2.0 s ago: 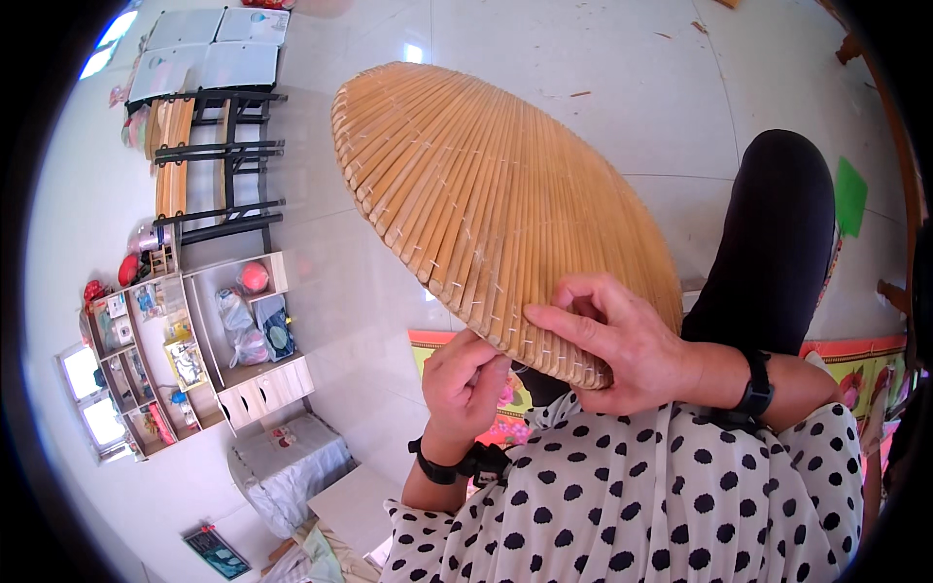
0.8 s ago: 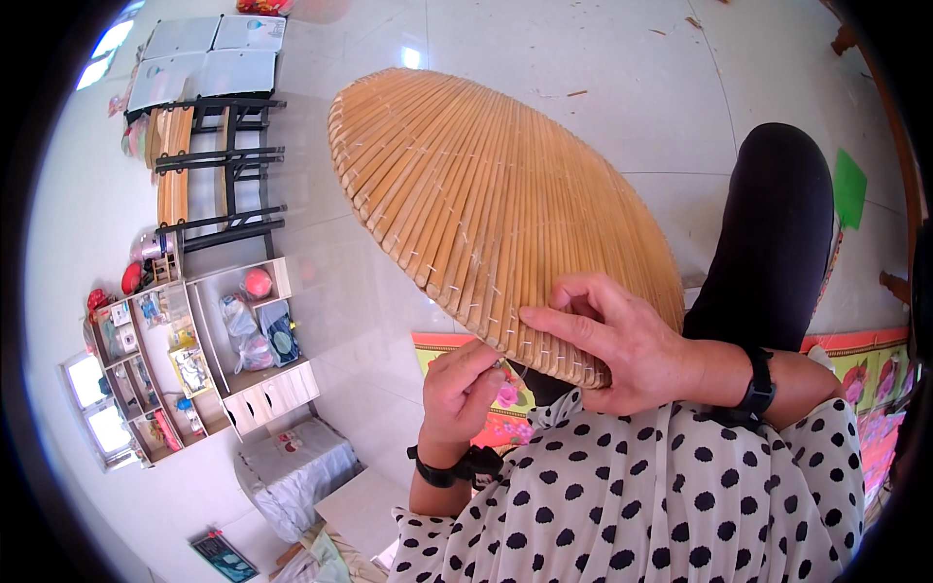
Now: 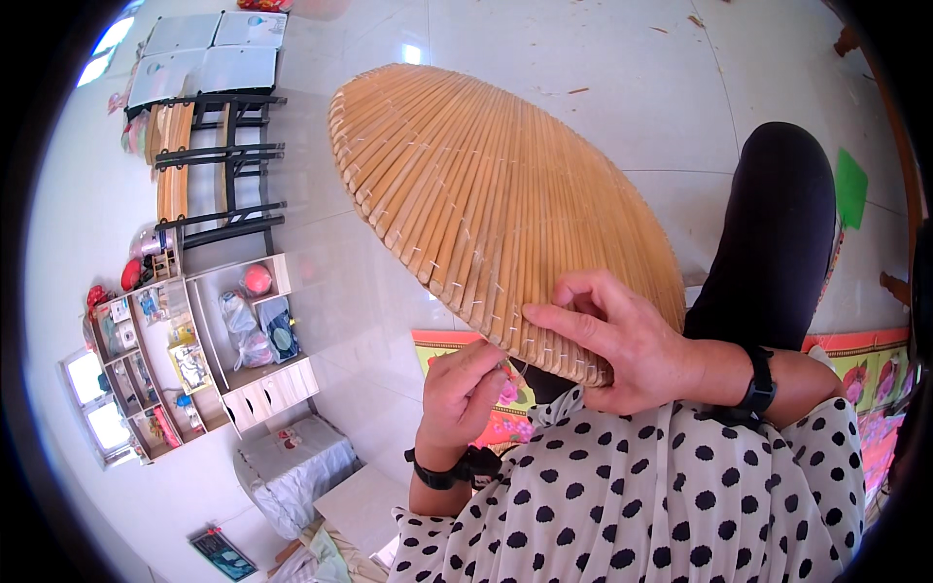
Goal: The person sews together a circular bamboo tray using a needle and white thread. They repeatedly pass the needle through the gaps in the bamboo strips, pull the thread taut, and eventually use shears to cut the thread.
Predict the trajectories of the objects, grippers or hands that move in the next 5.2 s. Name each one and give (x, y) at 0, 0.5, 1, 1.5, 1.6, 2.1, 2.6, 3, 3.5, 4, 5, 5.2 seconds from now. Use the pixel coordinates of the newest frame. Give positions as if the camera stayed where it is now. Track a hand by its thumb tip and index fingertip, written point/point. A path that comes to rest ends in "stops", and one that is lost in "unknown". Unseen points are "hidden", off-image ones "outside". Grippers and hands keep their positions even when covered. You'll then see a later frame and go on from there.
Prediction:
round bamboo tray: (506, 217) (509, 217) (512, 217) (514, 217) (514, 219) (520, 215) (521, 213) (537, 168) (701, 222) (700, 209) (693, 213) (690, 189)
needle with white thread: (507, 359) (514, 357) (512, 357) (511, 357) (511, 358) hidden hidden hidden hidden hidden (630, 379) (615, 430)
left hand: (498, 369)/(505, 348) (505, 352)/(503, 351) (509, 342)/(503, 345) (495, 359)/(494, 356) (496, 357)/(495, 357) (488, 328)/(479, 312) (427, 245)/(406, 190) (415, 348)/(406, 274) (543, 349)/(566, 293) (608, 383)/(609, 383) (619, 376)/(618, 378) (581, 422)/(589, 416)
right hand: (589, 373)/(533, 314) (582, 372)/(533, 312) (583, 374)/(533, 312) (587, 373)/(534, 311) (589, 372)/(533, 311) (594, 373)/(537, 308) (574, 373)/(515, 319) (609, 399)/(530, 394) (701, 409)/(664, 388) (697, 396)/(669, 373) (679, 398)/(657, 370) (686, 391)/(660, 365)

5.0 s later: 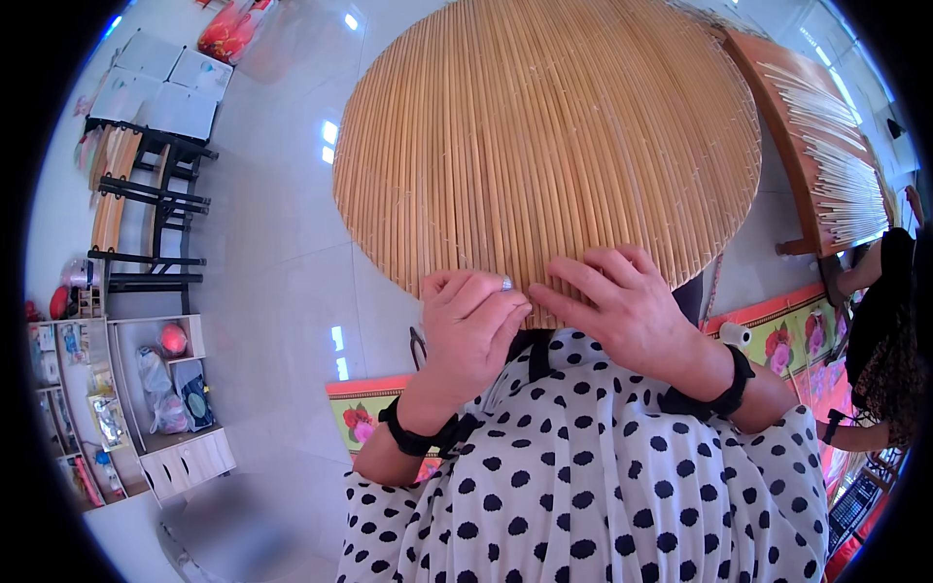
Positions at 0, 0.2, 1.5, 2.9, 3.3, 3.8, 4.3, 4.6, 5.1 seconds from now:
round bamboo tray: (545, 157) (544, 152) (554, 145) (712, 107) (606, 135) (577, 122) (584, 123) stops
needle with white thread: (528, 303) (519, 313) (383, 266) (444, 191) (509, 233) (497, 185) (602, 225) stops
left hand: (517, 305)/(516, 303) (486, 309)/(492, 304) (318, 247)/(329, 250) (469, 212)/(491, 201) (505, 252)/(521, 249) (493, 215)/(508, 178) (577, 241)/(588, 224) (582, 239)/(592, 224) (586, 240)/(596, 223)
right hand: (579, 320)/(549, 289) (586, 321)/(553, 295) (591, 328)/(561, 302) (739, 223)/(729, 196) (667, 149)/(663, 160) (611, 111)/(624, 133) (639, 229)/(642, 214) (641, 243)/(649, 232) (636, 241)/(646, 231)

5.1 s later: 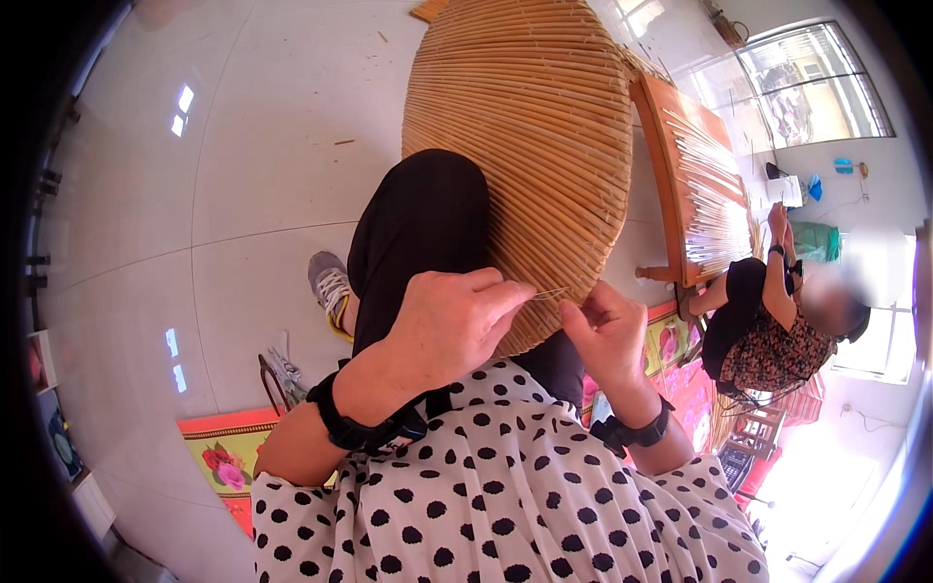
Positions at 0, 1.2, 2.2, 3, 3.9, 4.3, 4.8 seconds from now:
round bamboo tray: (525, 166) (428, 159) (419, 135) (422, 134) (502, 141) (502, 120) outside
needle with white thread: (542, 293) (387, 304) hidden (431, 297) (488, 287) (550, 257) (690, 188)
left hand: (512, 306)/(528, 290) (367, 308)/(385, 293) (355, 307)/(374, 307) (388, 305)/(385, 298) (406, 335)/(401, 326) (283, 392)/(275, 391) (324, 298)/(305, 296)
right hand: (557, 304)/(565, 291) (454, 346)/(464, 285) (457, 351)/(469, 291) (451, 350)/(465, 290) (516, 239)/(516, 237) (581, 73)/(595, 61) outside

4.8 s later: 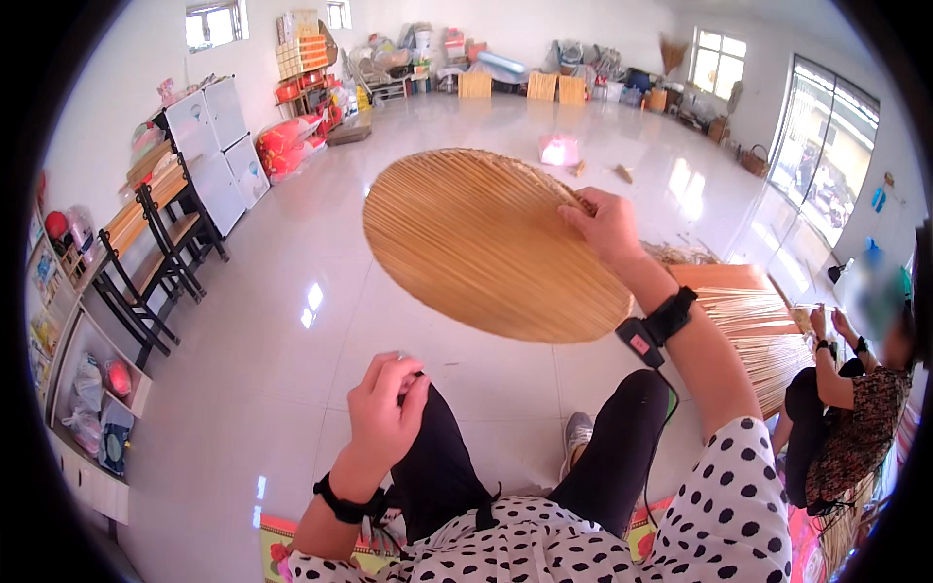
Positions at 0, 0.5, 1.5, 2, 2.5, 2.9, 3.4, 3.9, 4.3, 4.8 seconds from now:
round bamboo tray: (499, 246) (461, 284) (477, 313) (482, 338) (471, 350) (470, 350) (466, 350) (466, 351) (463, 351) (443, 350)
needle with white thread: (541, 333) (567, 257) (511, 401) (478, 406) (511, 344) (508, 332) (504, 330) (504, 330) (500, 330) (470, 340)
left hand: (422, 375)/(417, 366) (551, 264)/(560, 251) (452, 398)/(450, 395) (448, 384)/(444, 385) (499, 353)/(501, 350) (494, 346)/(495, 340) (492, 343)/(492, 337) (491, 342)/(491, 338) (485, 343)/(487, 337) (454, 353)/(457, 347)
right hand: (564, 211)/(572, 204) (567, 268)/(578, 253) (565, 304)/(571, 295) (547, 332)/(559, 320) (532, 341)/(543, 331) (527, 337)/(537, 329) (523, 337)/(532, 329) (522, 338)/(531, 330) (518, 338)/(527, 330) (482, 349)/(493, 337)

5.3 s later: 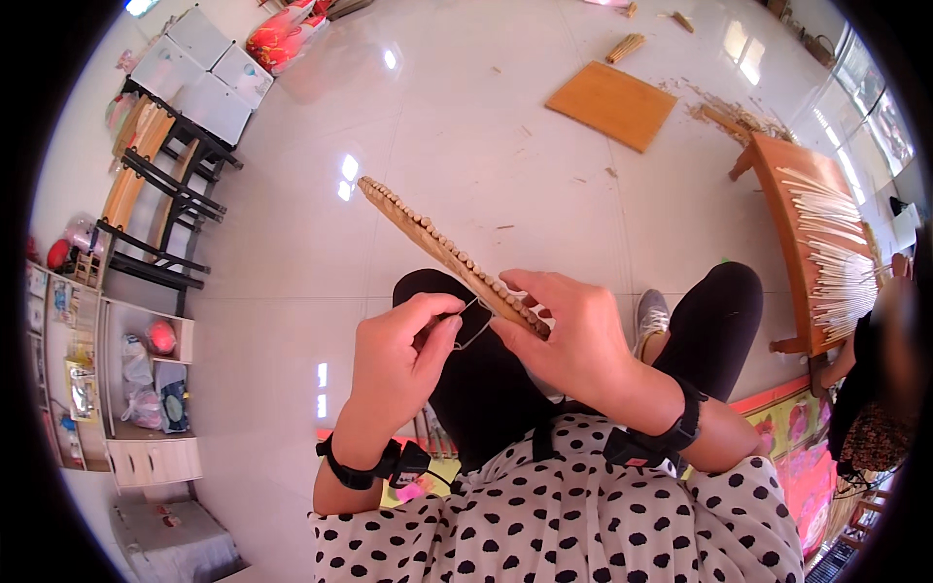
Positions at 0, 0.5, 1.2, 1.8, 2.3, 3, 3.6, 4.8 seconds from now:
round bamboo tray: (458, 262) (479, 305) (469, 305) (472, 308) (469, 297) (607, 229) (690, 255) (682, 279)
needle with white thread: (469, 305) (414, 369) (409, 381) (455, 336) hidden hidden (668, 372) (689, 294)
left hand: (452, 320)/(454, 312) (395, 386)/(397, 378) (398, 389)/(400, 382) (405, 370)/(393, 360) (392, 291)/(415, 271) (554, 318)/(560, 322) (653, 392)/(660, 369) (693, 299)/(694, 321)
right hand: (503, 323)/(511, 281) (468, 391)/(462, 328) (458, 398)/(447, 339) (457, 398)/(451, 340) (526, 380)/(519, 347) (665, 269)/(642, 281) (700, 351)/(700, 326) (687, 364)/(685, 349)

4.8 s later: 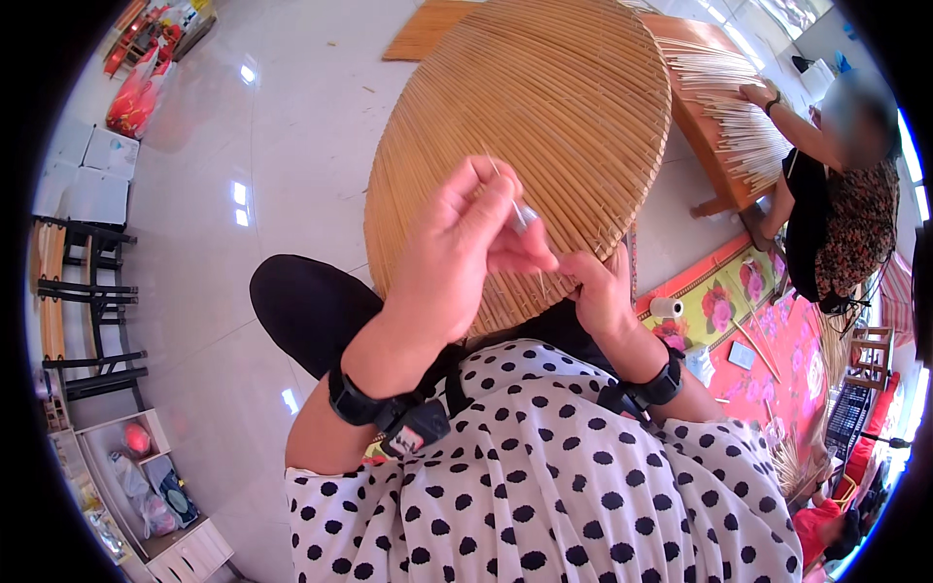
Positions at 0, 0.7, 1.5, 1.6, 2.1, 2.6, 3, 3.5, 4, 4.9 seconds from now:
round bamboo tray: (519, 163) (528, 166) (543, 138) (546, 147) (545, 150) (547, 158) (548, 155) (552, 155) (549, 144) (548, 156)
needle with white thread: (496, 169) (357, 43) (574, 253) (575, 254) (587, 275) (597, 280) (603, 302) (412, 355) (400, 384) (570, 263)
left hand: (502, 172)/(519, 198) (364, 63)/(387, 65) (524, 249)/(557, 241) (528, 248)/(555, 240) (561, 272)/(571, 263) (605, 300)/(614, 298) (592, 340)/(599, 333) (400, 338)/(406, 340) (379, 375)/(386, 379) (530, 259)/(559, 244)
right hand: (561, 253)/(554, 237) (583, 261)/(571, 218) (613, 228)/(593, 176) (614, 224)/(593, 185) (605, 225)/(586, 195) (606, 228)/(585, 203) (610, 225)/(587, 190) (623, 216)/(608, 198) (614, 218)/(598, 203) (614, 238)/(593, 193)

